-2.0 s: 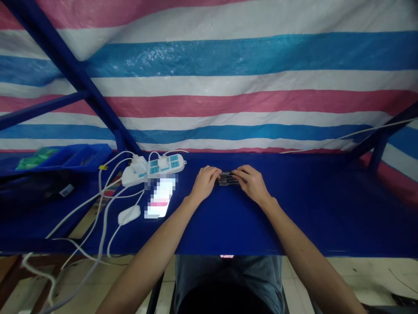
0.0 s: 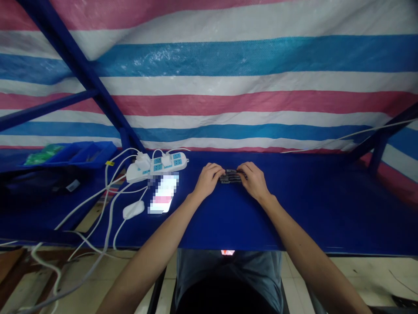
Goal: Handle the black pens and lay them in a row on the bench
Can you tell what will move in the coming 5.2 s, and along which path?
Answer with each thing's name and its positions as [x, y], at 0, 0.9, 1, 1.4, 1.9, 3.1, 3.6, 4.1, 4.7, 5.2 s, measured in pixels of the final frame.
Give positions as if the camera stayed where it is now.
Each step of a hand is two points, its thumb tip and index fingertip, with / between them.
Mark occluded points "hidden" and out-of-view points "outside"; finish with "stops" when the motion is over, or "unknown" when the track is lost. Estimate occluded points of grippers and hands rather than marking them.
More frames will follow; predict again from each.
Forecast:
left hand: [224, 169]/[227, 174] [221, 167]/[223, 171] [219, 166]/[221, 169] [220, 166]/[221, 168] [220, 166]/[221, 168] [227, 174]/[227, 172] [229, 179]/[226, 180] [230, 181]/[228, 177] [228, 173]/[226, 174] [227, 172]/[226, 175]
right hand: [239, 171]/[235, 171] [233, 172]/[237, 173] [238, 168]/[239, 167] [255, 156]/[242, 166] [253, 157]/[242, 163] [234, 184]/[237, 182] [234, 185]/[236, 184] [236, 179]/[237, 180] [235, 175]/[231, 175] [235, 176]/[231, 176]

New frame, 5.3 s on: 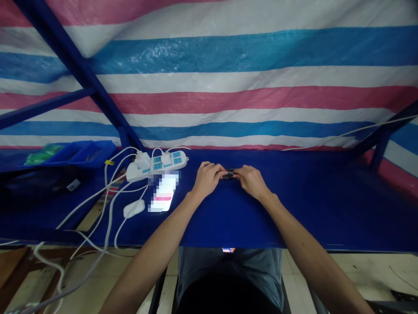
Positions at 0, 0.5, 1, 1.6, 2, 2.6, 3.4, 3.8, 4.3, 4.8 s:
left hand: [227, 170]/[225, 174] [224, 168]/[222, 176] [226, 168]/[223, 176] [224, 168]/[225, 170] [225, 169]/[225, 171] [226, 169]/[225, 170] [221, 165]/[219, 176] [215, 161]/[218, 166] [225, 167]/[222, 176] [224, 167]/[224, 174]
right hand: [235, 174]/[231, 175] [236, 173]/[231, 176] [235, 173]/[232, 173] [238, 171]/[234, 170] [238, 171]/[234, 169] [238, 171]/[235, 170] [237, 172]/[232, 171] [245, 167]/[240, 167] [236, 173]/[232, 172] [238, 171]/[236, 171]

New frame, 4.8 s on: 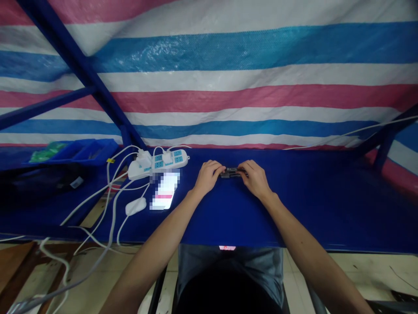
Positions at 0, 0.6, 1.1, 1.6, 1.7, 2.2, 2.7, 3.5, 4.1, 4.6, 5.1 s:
black pen: [231, 169] [233, 169] [232, 170] [236, 163] [237, 163] [240, 165] [239, 162] [233, 167] hidden hidden [233, 174]
left hand: [225, 166]/[225, 173] [227, 169]/[227, 168] [225, 167]/[226, 172] [221, 162]/[223, 163] [222, 163]/[224, 164] [226, 167]/[227, 167] [224, 165]/[226, 165] [220, 164]/[222, 166] [230, 184]/[233, 174] [230, 188]/[232, 177] [230, 176]/[231, 173]
right hand: [239, 170]/[237, 170] [238, 170]/[238, 174] [237, 171]/[237, 171] [260, 152]/[242, 162] [260, 152]/[244, 161] [262, 152]/[251, 163] [263, 151]/[246, 158] [244, 164]/[243, 166] [235, 184]/[235, 175] [235, 189]/[237, 184] [237, 178]/[238, 178]

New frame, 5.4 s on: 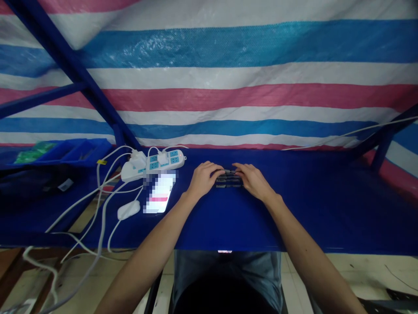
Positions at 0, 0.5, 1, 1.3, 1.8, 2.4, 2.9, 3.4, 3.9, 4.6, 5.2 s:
left hand: [225, 170]/[225, 171] [222, 169]/[224, 166] [220, 168]/[220, 171] [220, 167]/[220, 173] [222, 168]/[221, 169] [217, 163]/[215, 173] [215, 161]/[215, 168] [222, 167]/[220, 174] [221, 167]/[221, 172] [221, 167]/[222, 167] [221, 167]/[222, 171]

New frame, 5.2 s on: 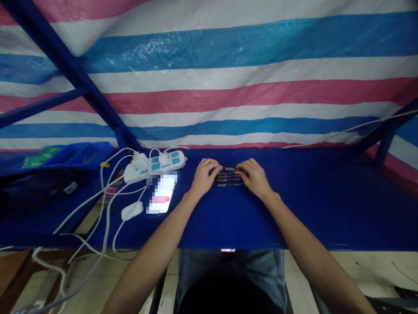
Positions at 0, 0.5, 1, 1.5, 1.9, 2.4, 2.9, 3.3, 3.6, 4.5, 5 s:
left hand: [221, 166]/[222, 170] [220, 165]/[221, 171] [222, 167]/[221, 171] [222, 168]/[223, 174] [223, 169]/[224, 175] [224, 169]/[224, 170] [214, 160]/[215, 166] [218, 163]/[219, 166] [220, 166]/[221, 168] [217, 166]/[220, 164] [220, 169]/[223, 168]
right hand: [237, 170]/[235, 170] [235, 171]/[233, 171] [235, 172]/[234, 172] [236, 171]/[235, 171] [236, 170]/[234, 172] [235, 172]/[232, 171] [234, 172]/[233, 167] [243, 163]/[236, 163] [258, 152]/[241, 165] [244, 163]/[245, 163] [240, 169]/[240, 169]

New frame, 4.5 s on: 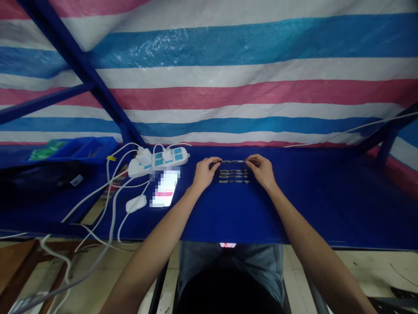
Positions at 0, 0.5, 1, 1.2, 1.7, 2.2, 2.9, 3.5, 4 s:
left hand: [219, 163]/[222, 161] [222, 166]/[224, 165] [232, 179]/[232, 172] [231, 179]/[232, 173] [231, 178]/[232, 172] [228, 168]/[227, 167] [224, 166]/[225, 165] stops
right hand: [246, 161]/[246, 161] [241, 166]/[241, 166] [233, 182]/[237, 178] [232, 183]/[235, 180] [231, 183]/[233, 182] [238, 170]/[234, 169] stops

